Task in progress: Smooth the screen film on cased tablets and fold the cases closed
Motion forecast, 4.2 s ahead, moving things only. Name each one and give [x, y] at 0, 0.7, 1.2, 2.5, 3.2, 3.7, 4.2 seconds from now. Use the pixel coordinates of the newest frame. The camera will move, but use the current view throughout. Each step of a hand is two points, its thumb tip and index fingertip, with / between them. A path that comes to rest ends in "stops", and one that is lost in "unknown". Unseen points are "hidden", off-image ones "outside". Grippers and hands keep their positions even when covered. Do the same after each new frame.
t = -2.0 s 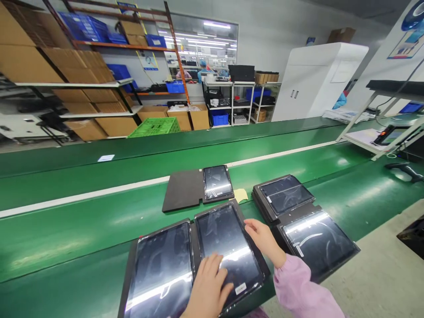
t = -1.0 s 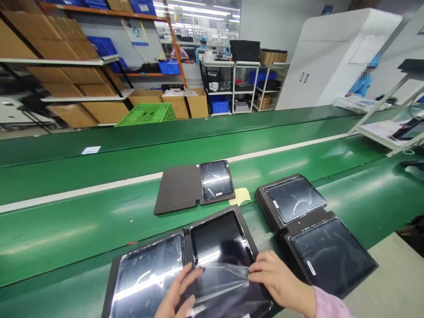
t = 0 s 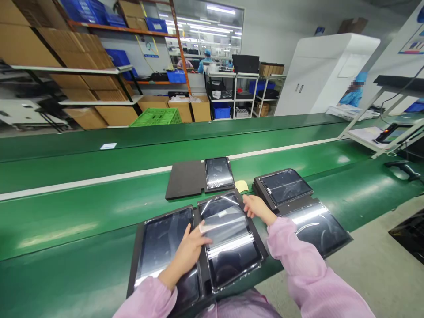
tablet with screen film: [229, 238] [218, 238] [182, 242] [194, 265] [188, 241] [196, 233] [195, 234]
tablet with screen film: [166, 256] [166, 256] [171, 251] [178, 263] [180, 230] [183, 235] [180, 234]
left hand: [197, 244]/[212, 246] [159, 265]/[167, 256] [140, 269]/[144, 253] [130, 308]/[145, 274] [147, 232]/[160, 234] [169, 208]/[172, 198] [168, 204]/[170, 200]
right hand: [243, 197]/[242, 206] [217, 221]/[220, 213] [186, 233]/[194, 229] [208, 265]/[205, 241] [205, 247]/[200, 234] [180, 229]/[181, 229] [170, 204]/[172, 197]

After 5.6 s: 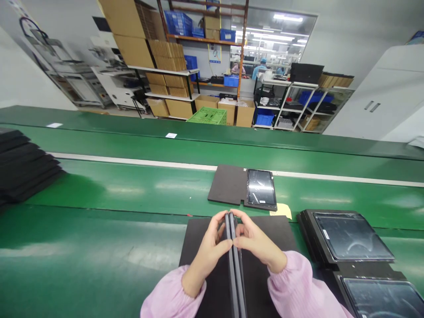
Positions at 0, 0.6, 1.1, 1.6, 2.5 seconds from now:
tablet with screen film: [238, 267] [230, 280] [243, 280] [243, 269] [241, 241]
tablet with screen film: [232, 267] [223, 280] [235, 279] [235, 268] [233, 241]
left hand: [232, 238]/[227, 213] [219, 283]/[219, 253] [222, 237]/[229, 214] [222, 208]/[231, 201] [226, 243]/[214, 218]
right hand: [233, 243]/[230, 213] [239, 297]/[235, 266] [237, 235]/[231, 213] [233, 210]/[228, 202] [249, 247]/[249, 225]

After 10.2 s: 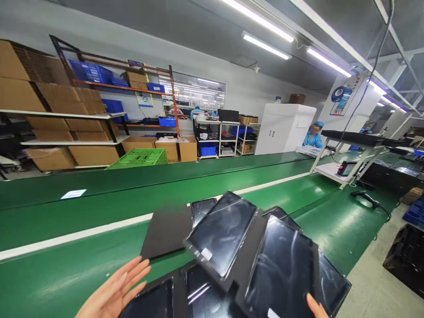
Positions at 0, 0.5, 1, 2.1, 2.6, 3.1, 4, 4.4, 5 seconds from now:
tablet with screen film: [149, 302] [149, 302] outside outside outside outside outside stops

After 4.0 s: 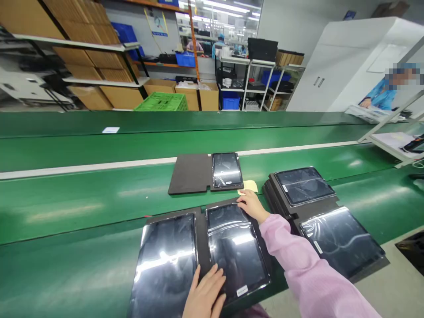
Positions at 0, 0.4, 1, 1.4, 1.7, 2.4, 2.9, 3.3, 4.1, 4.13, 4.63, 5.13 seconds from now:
tablet with screen film: [235, 250] [235, 250] [235, 250] [238, 252] [234, 259] [170, 273] [152, 293] [174, 302] [168, 295] [166, 296] outside outside
tablet with screen film: [166, 268] [166, 268] [166, 268] [166, 268] [166, 268] [172, 273] [161, 261] [185, 274] [184, 274] [183, 275] [163, 292] [170, 295]
left hand: [223, 294]/[228, 279] [211, 280]/[210, 275] [201, 250]/[212, 232] [206, 274]/[221, 279] [204, 282]/[218, 279] [147, 273]/[145, 258] [129, 275]/[134, 256] [165, 296]/[163, 269] outside/[154, 279] outside/[154, 279] outside/[149, 288] outside/[152, 289]
right hand: [240, 202]/[237, 201] [265, 298]/[263, 306] [242, 241]/[236, 220] [255, 219]/[256, 227] [243, 232]/[244, 234] [187, 243]/[194, 241] [181, 282]/[185, 256] [209, 293]/[219, 259] [214, 288]/[217, 252] [213, 288]/[216, 249] [160, 309]/[153, 306] [181, 293]/[178, 307]

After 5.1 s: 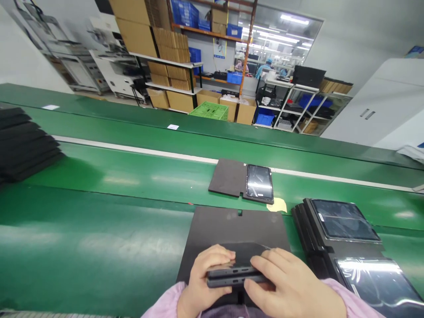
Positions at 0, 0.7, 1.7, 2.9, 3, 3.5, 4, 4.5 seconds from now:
tablet with screen film: [244, 281] [246, 287] [233, 267] [243, 233] [243, 232] [244, 233] [244, 236] [245, 240]
tablet with screen film: [244, 271] [245, 276] [233, 258] [239, 231] [239, 230] [240, 232] [240, 234] [241, 239]
right hand: [256, 272]/[253, 282] [263, 286]/[257, 267] [265, 262]/[262, 255] [242, 207]/[239, 201] [241, 207]/[239, 200] [241, 206]/[238, 200] [241, 206]/[239, 200] [242, 213]/[238, 198]

